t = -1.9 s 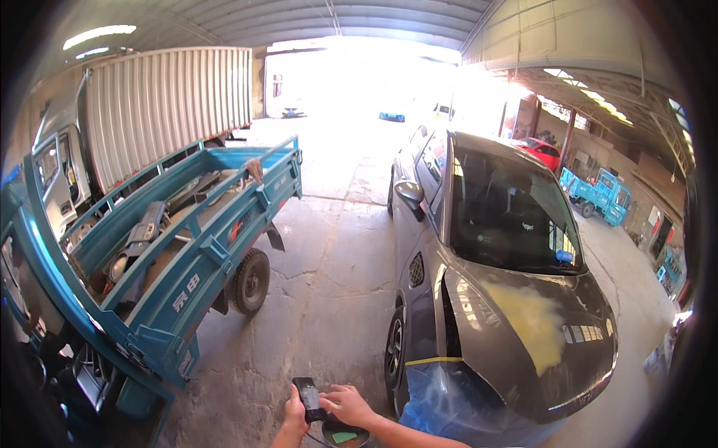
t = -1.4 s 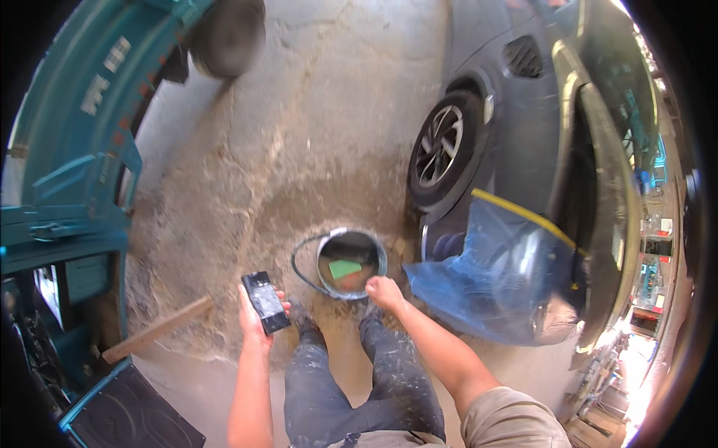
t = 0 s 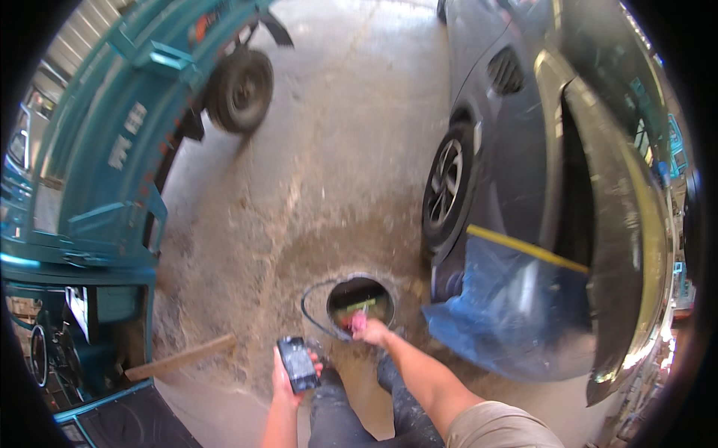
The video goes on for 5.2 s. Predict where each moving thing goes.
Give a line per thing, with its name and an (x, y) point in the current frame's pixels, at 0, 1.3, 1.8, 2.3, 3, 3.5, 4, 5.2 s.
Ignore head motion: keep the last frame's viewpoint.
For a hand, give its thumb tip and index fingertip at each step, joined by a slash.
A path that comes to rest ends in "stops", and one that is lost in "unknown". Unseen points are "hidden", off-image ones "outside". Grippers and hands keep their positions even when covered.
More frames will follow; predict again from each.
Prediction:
black sanding block: (297, 364) outside outside (634, 328) (637, 295) (644, 261) (647, 267) (643, 269)
pink rag: (359, 321) hidden (642, 272) (656, 258) (656, 243) (658, 238) stops
left hand: (271, 348)/(305, 350) outside outside/(495, 434) (642, 333)/(625, 326) (639, 290)/(640, 281) (649, 250)/(647, 241) (650, 260)/(650, 249) (648, 261)/(649, 244)

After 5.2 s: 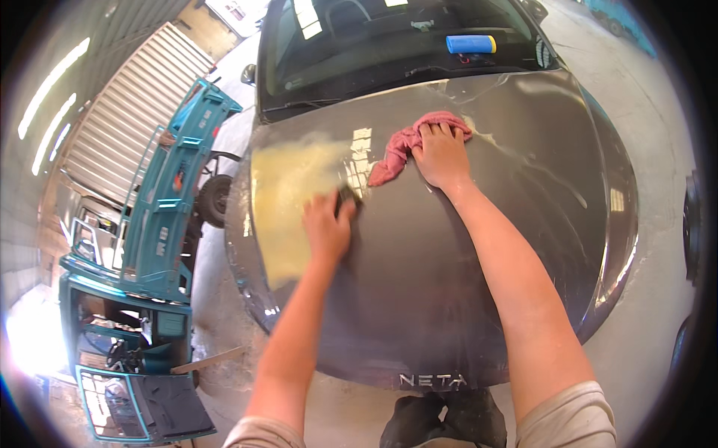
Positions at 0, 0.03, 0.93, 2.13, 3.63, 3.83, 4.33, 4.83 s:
black sanding block: (335, 206) (342, 223) (317, 180) (296, 173) (330, 180) (332, 169) (333, 156) (342, 153)
pink rag: (420, 136) (425, 135) (439, 130) stops
left hand: (347, 191)/(332, 178) (352, 211)/(336, 195) (335, 183)/(322, 172) (313, 172)/(299, 164) (344, 182)/(329, 172) (343, 168)/(327, 159) (350, 153)/(336, 147) (361, 151)/(346, 143)
right hand: (416, 146)/(422, 129) (419, 146)/(425, 128) (433, 135)/(443, 124) (427, 134)/(434, 124) (432, 138)/(441, 126) stops

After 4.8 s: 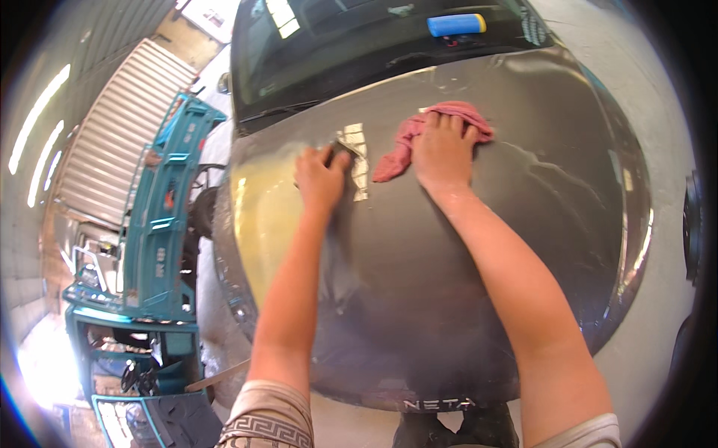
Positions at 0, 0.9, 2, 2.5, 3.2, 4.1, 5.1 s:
black sanding block: (330, 162) (353, 239) (354, 186) (345, 139) (351, 173) (327, 237) (323, 253)
left hand: (350, 158)/(334, 150) (369, 223)/(349, 206) (369, 178)/(352, 165) (363, 136)/(348, 130) (367, 171)/(352, 161) (342, 235)/(324, 219) (341, 244)/(319, 231)

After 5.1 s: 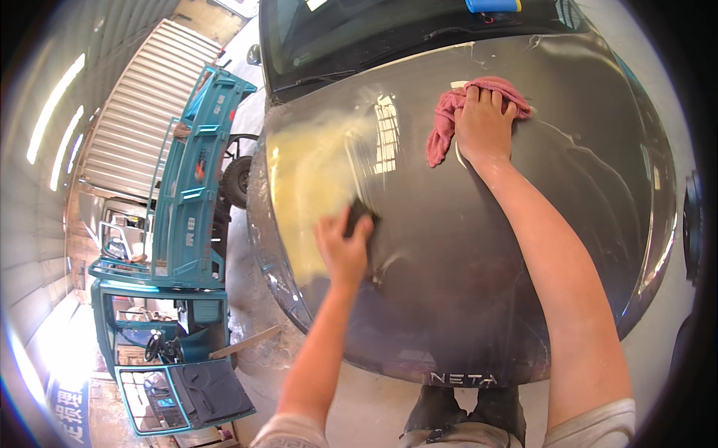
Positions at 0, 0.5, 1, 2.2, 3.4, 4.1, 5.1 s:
black sanding block: (351, 226) (328, 186) (314, 168) (309, 184) (295, 193) (305, 189) (335, 211)
pink rag: (473, 104) (466, 103) (460, 103) (459, 99) (459, 104) (461, 99) (470, 103)
left hand: (369, 218)/(347, 204) (341, 179)/(320, 173) (330, 162)/(310, 159) (325, 177)/(307, 175) (307, 182)/(293, 183) (319, 181)/(300, 178) (350, 206)/(331, 197)
right hand: (462, 107)/(471, 93) (455, 109)/(462, 94) (445, 109)/(454, 91) (448, 105)/(457, 88) (454, 104)/(463, 87) (451, 106)/(461, 89) (444, 109)/(466, 89)

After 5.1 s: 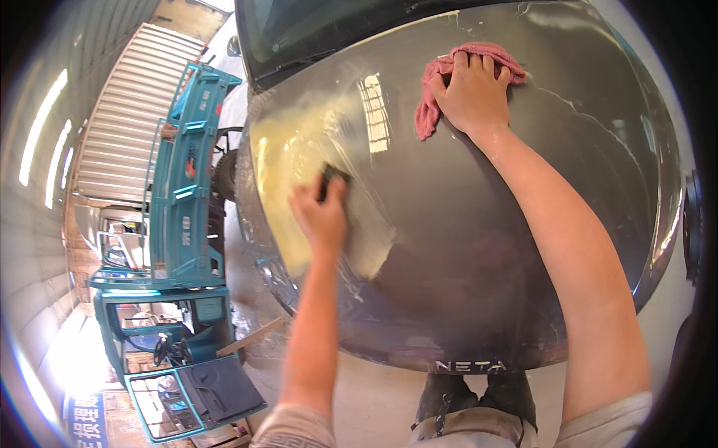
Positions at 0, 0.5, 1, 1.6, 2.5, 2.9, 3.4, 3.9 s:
black sanding block: (326, 192) (372, 247) (342, 220) (327, 214) (302, 207) (352, 256) (346, 211) (312, 174)
pink rag: (464, 71) (453, 84) (399, 153) (461, 109) (460, 113) (466, 113) (468, 111) (450, 111)
left hand: (343, 185)/(322, 178) (393, 235)/(362, 220) (361, 209)/(337, 201) (339, 203)/(317, 198) (312, 198)/(293, 196) (363, 241)/(339, 234) (356, 196)/(331, 190) (332, 163)/(311, 161)
right hand: (437, 77)/(460, 56) (434, 100)/(445, 66) (390, 168)/(382, 137) (443, 118)/(450, 93) (430, 122)/(437, 98) (438, 120)/(446, 99) (437, 119)/(445, 98) (428, 125)/(433, 100)

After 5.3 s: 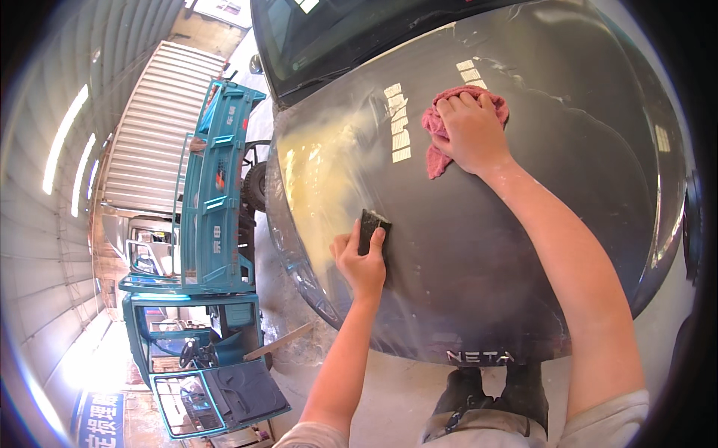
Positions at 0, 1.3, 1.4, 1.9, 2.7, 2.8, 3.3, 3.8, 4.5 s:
black sanding block: (367, 237) (336, 225) (306, 196) (358, 258) (319, 308) (314, 322) (320, 365) (380, 324) (449, 317)
pink rag: (461, 120) (457, 118) (449, 119) (453, 116) (326, 235) (318, 245) (377, 187) (453, 179) (453, 179)
left hand: (378, 225)/(355, 217) (353, 222)/(333, 218) (314, 187)/(300, 189) (375, 250)/(350, 241) (327, 310)/(309, 299) (316, 323)/(306, 313) (298, 360)/(314, 354) (348, 316)/(378, 306) (415, 294)/(451, 299)
right hand: (436, 130)/(443, 112) (438, 131)/(443, 108) (431, 127)/(434, 100) (442, 126)/(443, 98) (323, 234)/(326, 220) (317, 248)/(316, 235) (374, 191)/(375, 168) (470, 239)/(473, 219) (456, 297)/(435, 270)

